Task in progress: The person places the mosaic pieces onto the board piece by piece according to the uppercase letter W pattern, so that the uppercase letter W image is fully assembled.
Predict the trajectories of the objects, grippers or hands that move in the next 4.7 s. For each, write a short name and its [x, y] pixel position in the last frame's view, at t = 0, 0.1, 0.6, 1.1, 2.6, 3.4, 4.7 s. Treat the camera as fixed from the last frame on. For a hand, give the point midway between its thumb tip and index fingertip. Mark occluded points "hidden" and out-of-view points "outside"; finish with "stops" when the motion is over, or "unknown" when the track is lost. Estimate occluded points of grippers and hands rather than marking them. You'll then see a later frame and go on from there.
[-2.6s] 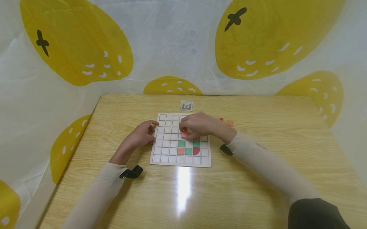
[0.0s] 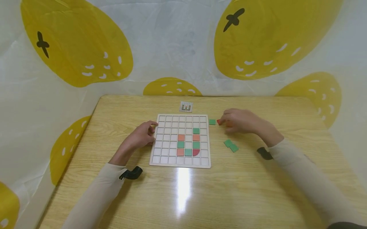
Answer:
orange square tile: [229, 124] [229, 124] [230, 125] [230, 126] [229, 129] [227, 129] [205, 126]
right hand: [228, 128] [230, 128] [235, 126] [235, 127] [234, 131] [233, 130] [209, 126]

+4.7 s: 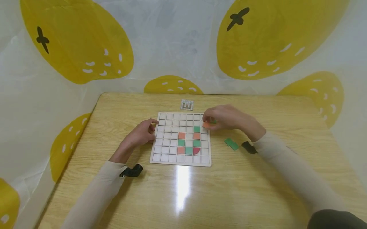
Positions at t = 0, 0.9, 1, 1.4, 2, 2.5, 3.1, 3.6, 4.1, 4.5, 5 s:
orange square tile: [206, 125] [191, 127] [189, 127] [183, 130] [175, 133] [170, 134] [167, 135] stops
right hand: [210, 126] [195, 128] [192, 129] [187, 131] [178, 134] [173, 135] [170, 136] [180, 132] [195, 130] [207, 130] [221, 133]

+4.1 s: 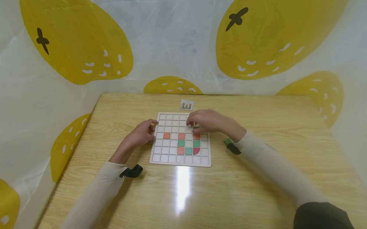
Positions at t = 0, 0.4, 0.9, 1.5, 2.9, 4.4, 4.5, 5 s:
green square tile: [228, 142] [228, 142] [228, 142] [228, 142] [226, 141] [222, 138] [220, 137] [212, 135]
right hand: [194, 129] [207, 130] [220, 133] [231, 138] [231, 143] [227, 141] [226, 140] [216, 138]

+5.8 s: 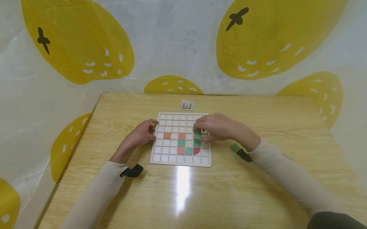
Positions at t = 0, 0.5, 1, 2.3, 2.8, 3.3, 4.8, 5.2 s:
green square tile: [198, 135] [189, 138] [182, 141] [174, 150] stops
right hand: [202, 138] [193, 140] [185, 142] [177, 152] [182, 147] [195, 137] [221, 120] [226, 120]

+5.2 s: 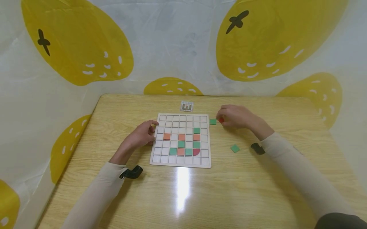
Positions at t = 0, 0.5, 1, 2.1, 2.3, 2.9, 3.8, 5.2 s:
red quarter-circle tile: [221, 120] [221, 122] [222, 122] [220, 123] [219, 123] [211, 125] [194, 132] [174, 142]
right hand: [225, 122] [227, 123] [228, 124] [226, 126] [224, 125] [216, 127] [197, 135] [177, 144]

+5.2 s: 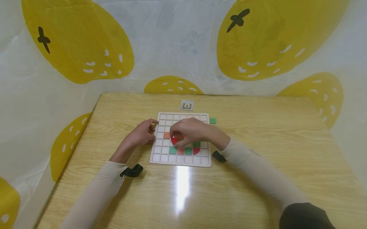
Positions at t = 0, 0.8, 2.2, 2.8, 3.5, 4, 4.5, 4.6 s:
red quarter-circle tile: [174, 141] [166, 149] stops
right hand: [177, 143] [170, 150] [177, 146] [198, 140] [222, 142] [234, 148] [238, 150] [237, 149]

